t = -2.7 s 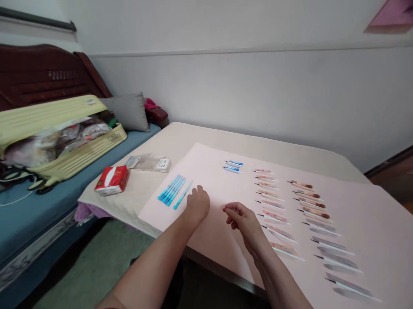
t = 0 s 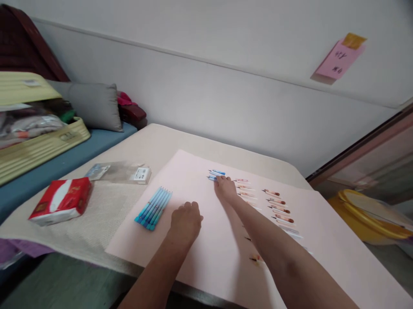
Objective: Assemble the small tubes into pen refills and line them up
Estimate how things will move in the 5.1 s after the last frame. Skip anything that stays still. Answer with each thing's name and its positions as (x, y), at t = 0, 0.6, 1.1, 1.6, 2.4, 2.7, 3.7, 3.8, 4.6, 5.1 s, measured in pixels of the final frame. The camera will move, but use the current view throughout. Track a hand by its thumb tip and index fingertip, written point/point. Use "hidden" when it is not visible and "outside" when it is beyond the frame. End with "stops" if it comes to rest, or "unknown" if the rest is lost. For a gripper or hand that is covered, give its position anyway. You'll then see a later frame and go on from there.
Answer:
pale blue pen front barrel: (212, 179) (211, 186) (210, 223) (213, 224) (218, 220) (208, 212) (193, 204) (193, 203) (196, 204) (216, 216)
blue patterned pen rear barrel: (214, 176) (214, 186) (215, 224) (228, 226) (228, 226) (228, 226) (228, 226) (228, 226) (228, 226) (224, 224)
thin white pen refill: (212, 178) (211, 185) (210, 220) (212, 219) (217, 223) (220, 225) (213, 213) (211, 218) (212, 220) (219, 227)
left hand: (200, 216)/(195, 211) (201, 217)/(196, 211) (200, 216)/(195, 213) (203, 209)/(201, 209) (210, 214)/(208, 213) (206, 208)/(205, 207) (190, 199)/(190, 198) (189, 198)/(189, 197) (195, 199)/(194, 199) (215, 212)/(214, 213)
right hand: (218, 181)/(217, 180) (218, 190)/(217, 190) (218, 229)/(218, 225) (217, 230)/(215, 228) (221, 227)/(219, 226) (237, 222)/(229, 221) (227, 229)/(225, 232) (227, 232)/(226, 237) (228, 232)/(227, 231) (223, 230)/(224, 231)

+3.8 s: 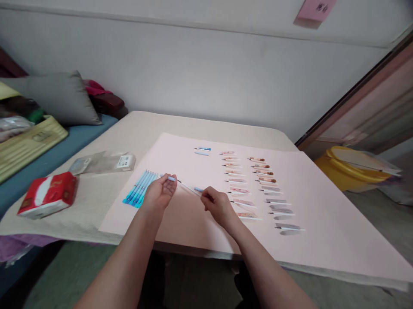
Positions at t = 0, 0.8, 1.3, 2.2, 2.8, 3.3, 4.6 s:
pale blue pen front barrel: (170, 178) (172, 178) (188, 184) (174, 178) (169, 177) (177, 178) (185, 176)
thin white pen refill: (190, 189) (189, 189) (197, 195) (188, 185) (184, 185) hidden hidden
left hand: (169, 175)/(168, 174) (174, 175)/(173, 175) (192, 182)/(191, 183) (175, 175)/(174, 176) (171, 174)/(170, 176) (180, 175)/(179, 177) (186, 174)/(190, 175)
right hand: (205, 198)/(204, 201) (204, 197)/(203, 196) (200, 196)/(200, 197) (207, 194)/(205, 193) (203, 195)/(200, 194) (201, 194)/(197, 196) (195, 193)/(193, 200)

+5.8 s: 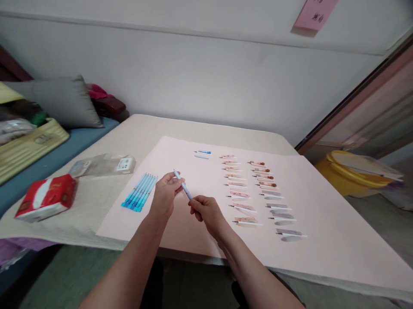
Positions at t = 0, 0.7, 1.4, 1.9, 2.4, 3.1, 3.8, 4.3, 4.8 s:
pale blue pen front barrel: (179, 179) (179, 179) (182, 178) (182, 176) (181, 177) (176, 177) (165, 182) (158, 185) (155, 186)
blue patterned pen rear barrel: (189, 197) (190, 196) (193, 201) (193, 199) (192, 199) (185, 198) (165, 201) (153, 203) (150, 205)
left hand: (184, 178)/(181, 174) (186, 179)/(183, 177) (186, 180)/(185, 176) (186, 178)/(184, 179) (187, 180)/(187, 179) (181, 178)/(180, 176) (190, 187)/(191, 179) (212, 204)/(216, 203) (210, 204)/(214, 202)
right hand: (190, 201)/(189, 206) (191, 200)/(190, 205) (192, 198)/(190, 206) (193, 196)/(191, 203) (192, 197)/(190, 205) (190, 205)/(189, 197) (185, 210)/(185, 203) (156, 201)/(155, 196) (154, 203)/(146, 199)

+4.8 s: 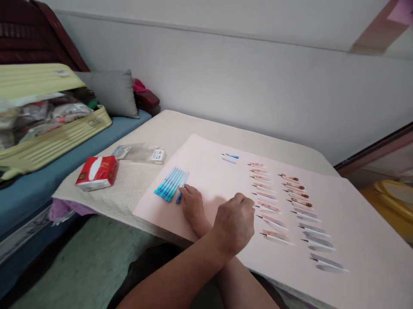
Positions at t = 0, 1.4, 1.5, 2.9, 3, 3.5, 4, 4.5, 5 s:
pale blue pen front barrel: (229, 160) (229, 160) (229, 160) (222, 195) (221, 203) (225, 205) (226, 209) stops
blue patterned pen rear barrel: (232, 156) (232, 156) (232, 156) (224, 192) (224, 201) (229, 202) (232, 201) (236, 199) (237, 199)
thin white pen refill: (230, 156) (230, 156) (230, 156) (222, 196) (221, 200) (224, 202) (226, 205) stops
left hand: (252, 209)/(255, 208) (248, 205)/(251, 204) (247, 204)/(251, 203) (218, 173)/(222, 175) (212, 171)/(216, 172) (214, 174)/(216, 176) (223, 184)/(225, 188) stops
right hand: (185, 196)/(178, 190) (186, 197)/(182, 188) (193, 198)/(189, 190) (228, 197)/(224, 192) (229, 206)/(224, 199) (235, 209)/(231, 204) (239, 207)/(236, 207) (242, 204)/(238, 205) (241, 204)/(238, 203)

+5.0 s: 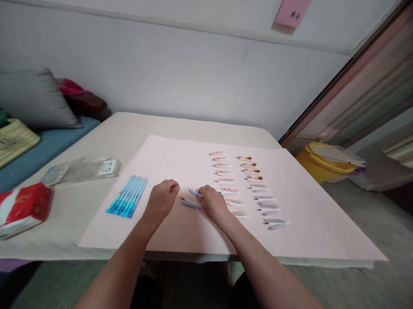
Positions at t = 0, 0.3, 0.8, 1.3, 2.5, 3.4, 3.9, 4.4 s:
pale blue pen front barrel: (190, 205) (189, 204) (188, 194) (180, 193) (175, 192) (160, 189) (159, 187) (174, 187)
thin white pen refill: (190, 202) (189, 202) (187, 191) (182, 191) (187, 197) (169, 204) (170, 204) hidden
left hand: (177, 187)/(179, 190) (177, 187)/(179, 189) (184, 193)/(183, 194) (179, 188)/(177, 187) (177, 188)/(176, 190) (163, 183)/(160, 183) (166, 179)/(161, 182) (186, 186)/(186, 184)
right hand: (201, 197)/(199, 196) (198, 206)/(195, 204) (194, 201)/(195, 197) (195, 196)/(188, 194) (189, 200)/(191, 202) (187, 160)/(184, 161) (180, 165)/(180, 170) (186, 185)/(186, 189)

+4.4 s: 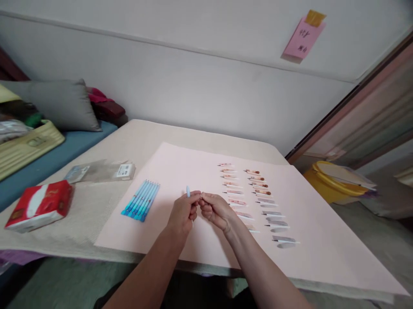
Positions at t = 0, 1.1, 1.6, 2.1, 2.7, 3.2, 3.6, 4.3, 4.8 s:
pale blue pen front barrel: (188, 194) (174, 188) (180, 189) (182, 188) (165, 191) (169, 192) (174, 191) (177, 187) (182, 185)
blue patterned pen rear barrel: hidden (203, 198) (200, 196) (200, 197) (187, 209) (184, 209) (188, 208) (190, 203) (191, 204)
thin white pen refill: hidden (181, 212) (184, 215) (184, 215) (174, 201) (177, 202) hidden hidden hidden
left hand: (201, 195)/(200, 192) (187, 187)/(185, 189) (194, 190)/(190, 191) (196, 190)/(191, 192) (165, 179)/(171, 180) (168, 176)/(175, 180) (175, 178)/(181, 183) (181, 178)/(189, 183) (187, 178)/(197, 182)
right hand: (201, 193)/(201, 197) (210, 201)/(208, 202) (208, 200)/(206, 201) (207, 201)/(204, 202) (197, 215)/(194, 216) (192, 217)/(189, 218) (194, 215)/(191, 216) (198, 208)/(193, 211) (196, 206)/(192, 214)

